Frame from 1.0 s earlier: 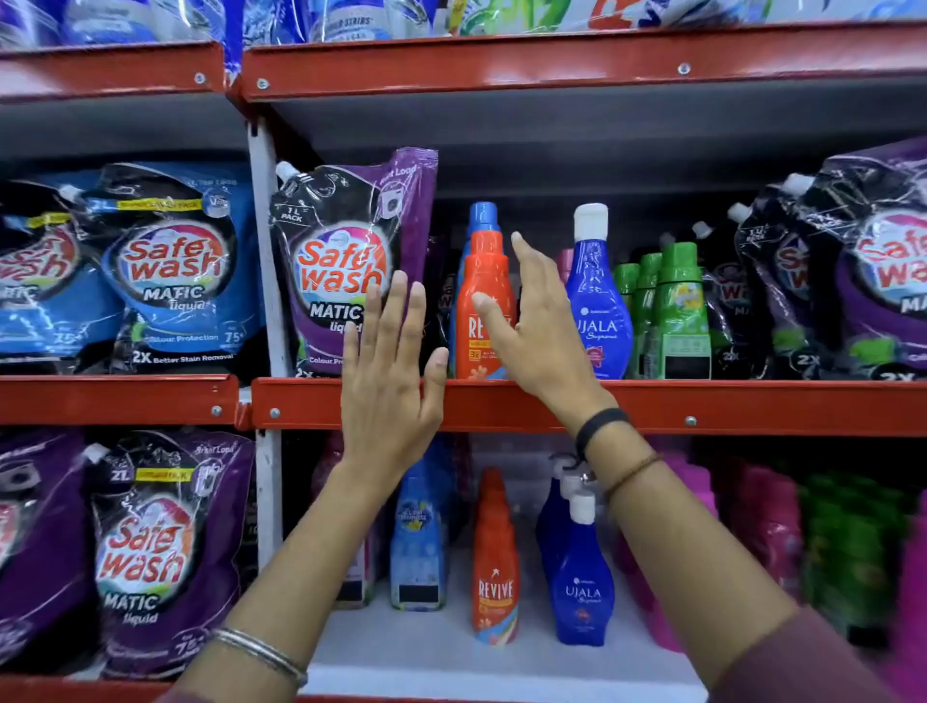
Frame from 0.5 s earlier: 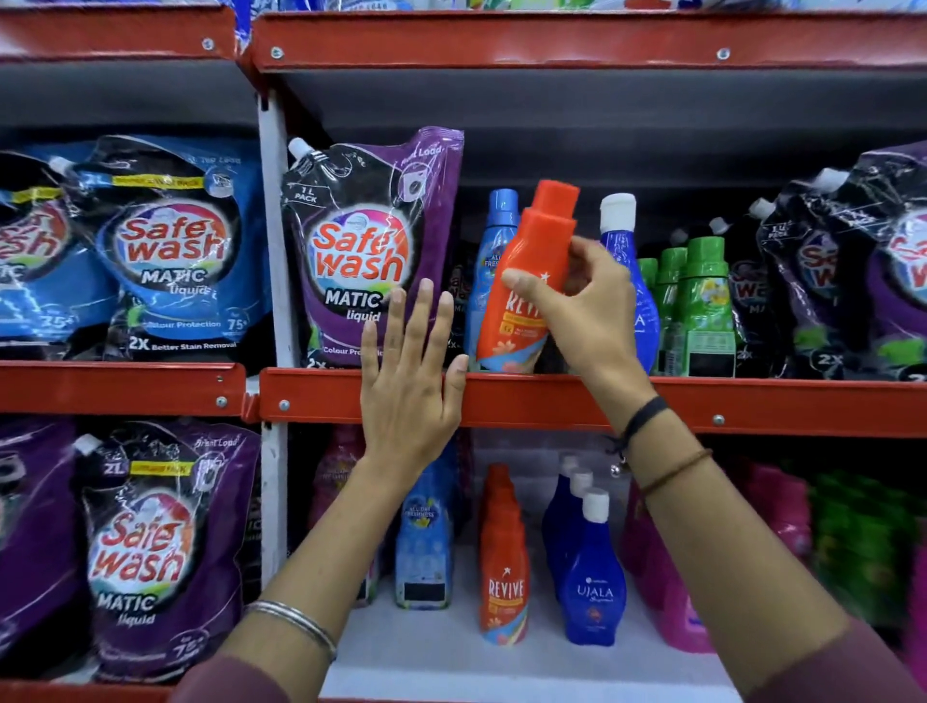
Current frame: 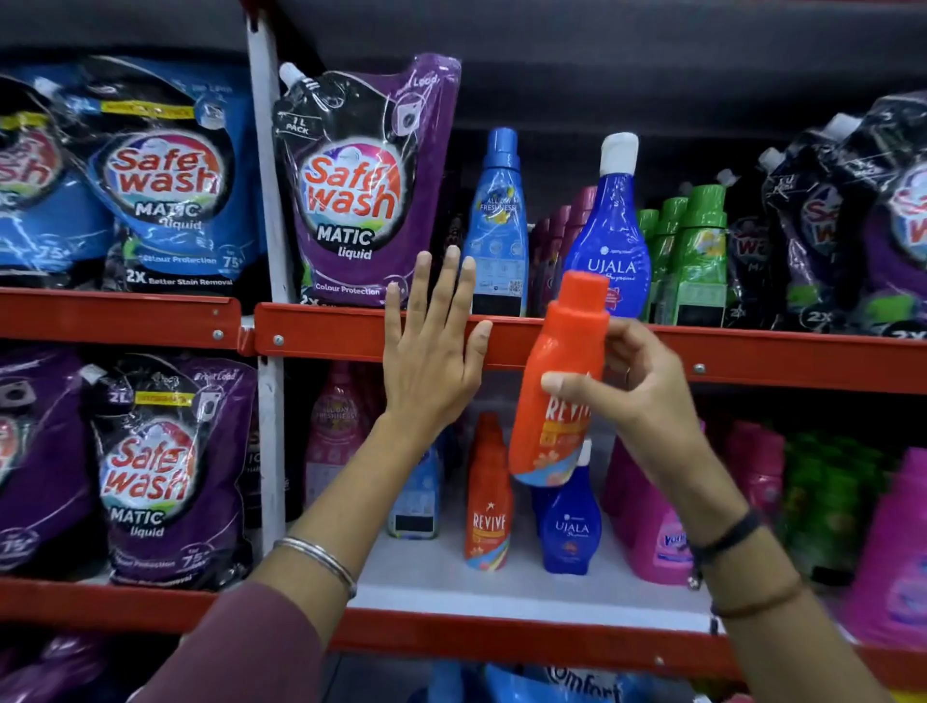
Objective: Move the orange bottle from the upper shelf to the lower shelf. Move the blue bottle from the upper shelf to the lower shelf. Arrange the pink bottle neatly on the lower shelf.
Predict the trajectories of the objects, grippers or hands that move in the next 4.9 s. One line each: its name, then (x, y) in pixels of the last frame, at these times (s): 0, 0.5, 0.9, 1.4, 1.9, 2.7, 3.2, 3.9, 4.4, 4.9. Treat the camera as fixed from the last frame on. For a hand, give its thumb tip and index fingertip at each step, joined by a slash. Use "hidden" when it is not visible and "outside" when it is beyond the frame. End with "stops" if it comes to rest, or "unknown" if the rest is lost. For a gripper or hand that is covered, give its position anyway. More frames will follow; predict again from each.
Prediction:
orange Revive bottle: (561, 381) (503, 526) (490, 546) stops
blue Ujala bottle with white cap: (610, 239) (610, 239) (610, 239) (610, 239) (607, 242) (666, 402) (594, 531) (584, 543) stops
pink Vanish bottle: (894, 555) (894, 555) (894, 555) (894, 555) (894, 555) (894, 555) (894, 555) (894, 555) (894, 555) outside
left hand: (482, 317)/(464, 258) (492, 319)/(477, 264) (494, 319)/(477, 265) (510, 317)/(483, 261) (555, 315)/(527, 263) (559, 315)/(530, 264) (557, 315)/(531, 263) (553, 317)/(534, 263) (628, 312)/(614, 257) (625, 311)/(613, 259)
right hand: (543, 386)/(567, 332) (487, 532)/(518, 489) (471, 543)/(504, 501) (586, 425)/(603, 397) (592, 239)/(612, 216) (663, 404)/(678, 356) (588, 540)/(599, 500) (588, 546)/(600, 506) (889, 518)/outside (865, 557)/outside

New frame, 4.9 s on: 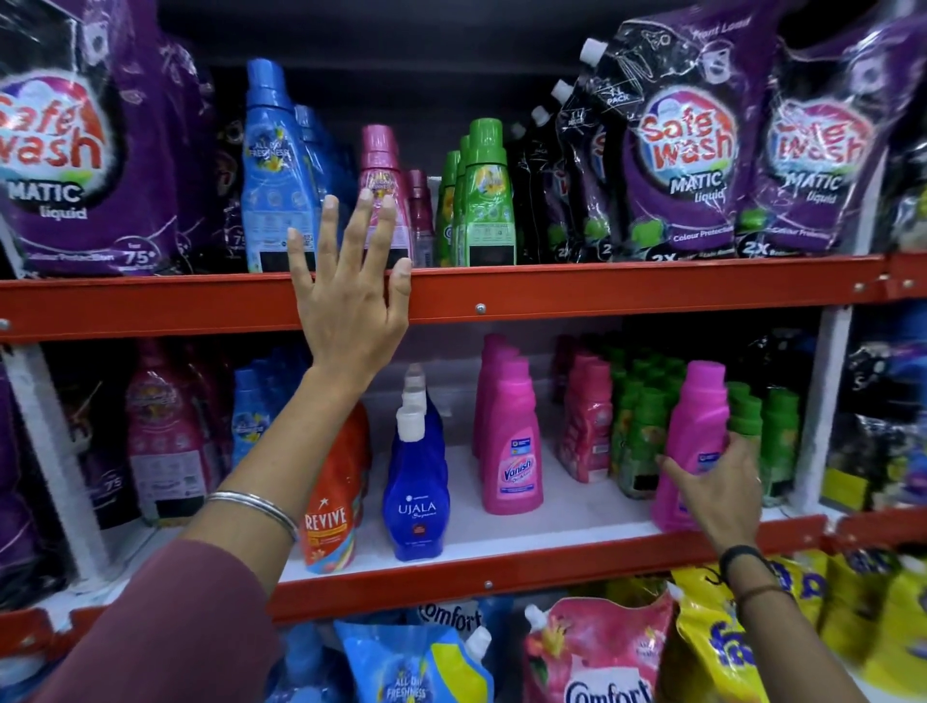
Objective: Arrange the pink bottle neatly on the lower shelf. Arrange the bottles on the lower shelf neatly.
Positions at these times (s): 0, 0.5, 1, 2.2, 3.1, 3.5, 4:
pink Vanish bottle: (692, 446) (567, 445) (514, 459) (523, 458) stops
left hand: (400, 256)/(382, 201) (400, 257)/(383, 202) (400, 259)/(385, 202) (486, 474)/(499, 453) (383, 499)/(389, 466) (363, 492)/(398, 464) (326, 510)/(358, 464)
right hand: (660, 461)/(724, 439) (530, 458)/(601, 434) (482, 471)/(551, 452) (586, 467)/(552, 457) (477, 488)/(454, 470) (479, 486)/(446, 482) (431, 512)/(414, 484)

